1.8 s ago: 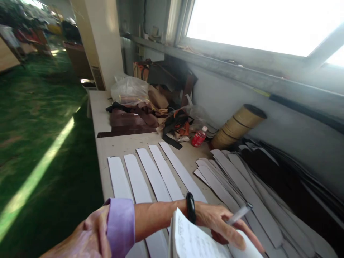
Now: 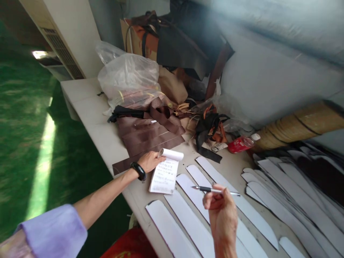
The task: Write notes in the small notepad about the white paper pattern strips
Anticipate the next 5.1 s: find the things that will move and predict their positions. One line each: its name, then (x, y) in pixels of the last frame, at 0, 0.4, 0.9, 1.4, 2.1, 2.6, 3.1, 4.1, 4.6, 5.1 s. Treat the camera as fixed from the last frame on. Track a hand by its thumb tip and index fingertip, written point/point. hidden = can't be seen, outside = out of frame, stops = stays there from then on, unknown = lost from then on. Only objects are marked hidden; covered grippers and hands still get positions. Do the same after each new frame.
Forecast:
small white notepad: (166, 172) (168, 166) (170, 164) (169, 163) (169, 163) (169, 162) (170, 162) (170, 162) stops
clear pen with black grip: (216, 191) (202, 197) (179, 192) (185, 203) (179, 185) (182, 181) (183, 184) (187, 181) (200, 153) (194, 145)
left hand: (167, 160)/(164, 159) (167, 156)/(162, 155) (168, 154)/(161, 157) (168, 154)/(161, 157) (168, 154)/(161, 156) (168, 154)/(162, 155) (168, 153)/(162, 155) stops
right hand: (226, 186)/(215, 187) (195, 191)/(193, 189) (171, 191)/(169, 188) (172, 197)/(175, 195) (175, 181)/(174, 183) (177, 176)/(176, 180) (180, 180)/(176, 181) (180, 178)/(178, 179) (191, 143)/(191, 147) (188, 137)/(188, 140)

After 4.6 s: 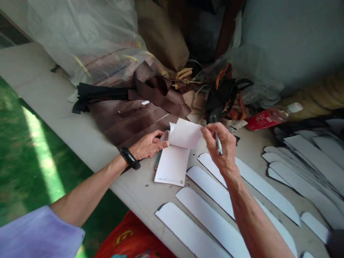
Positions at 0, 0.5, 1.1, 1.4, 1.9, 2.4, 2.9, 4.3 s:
clear pen with black grip: (218, 143) (205, 129) (194, 189) (190, 189) (190, 191) (190, 191) (189, 191) (178, 227)
left hand: (167, 142)/(165, 143) (169, 141)/(165, 144) (167, 142)/(165, 144) (168, 140)/(166, 143) (169, 145)/(167, 139) (168, 145)/(166, 136) (154, 173)/(158, 170) (156, 190)/(162, 181)
right hand: (203, 130)/(204, 135) (196, 120)/(196, 124) (187, 183)/(183, 185) (185, 185)/(182, 186) (184, 186)/(182, 187) (183, 187)/(182, 187) (183, 186)/(181, 186) (170, 216)/(164, 211)

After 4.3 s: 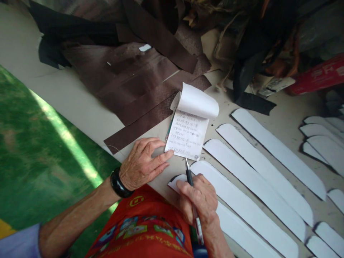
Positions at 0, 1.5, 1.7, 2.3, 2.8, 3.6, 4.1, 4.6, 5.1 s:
clear pen with black grip: (194, 201) outside (213, 255) (200, 220) (189, 191) (188, 189) (187, 182) stops
right hand: (184, 189)/(177, 185) (195, 223)/(192, 226) (196, 223)/(193, 224) (185, 190)/(185, 186) (179, 172)/(179, 166) (175, 163)/(176, 160) (176, 159)/(175, 158) stops

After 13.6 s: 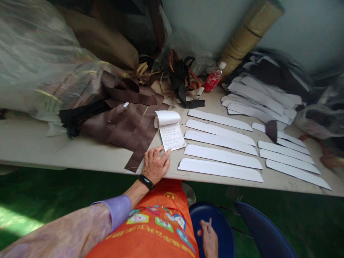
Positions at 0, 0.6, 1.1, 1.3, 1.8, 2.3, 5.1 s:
clear pen with black grip: (210, 224) (235, 179) (218, 196) (203, 201) (217, 188) (217, 181) (211, 174)
right hand: (208, 217)/(209, 216) (223, 169)/(222, 175) (209, 190)/(212, 203) (200, 201)/(204, 213) (208, 182)/(210, 192) (213, 175)/(215, 183) (210, 169)/(213, 178)

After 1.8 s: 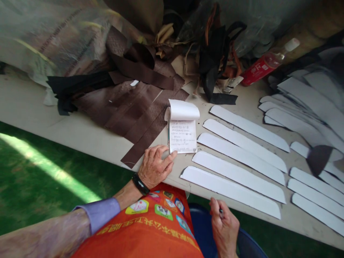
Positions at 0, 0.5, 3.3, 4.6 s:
clear pen with black grip: (221, 212) (223, 202) (217, 192) (217, 198)
right hand: (212, 202)/(210, 211) (219, 195)/(219, 202) (219, 187)/(218, 197) (219, 190)/(218, 203)

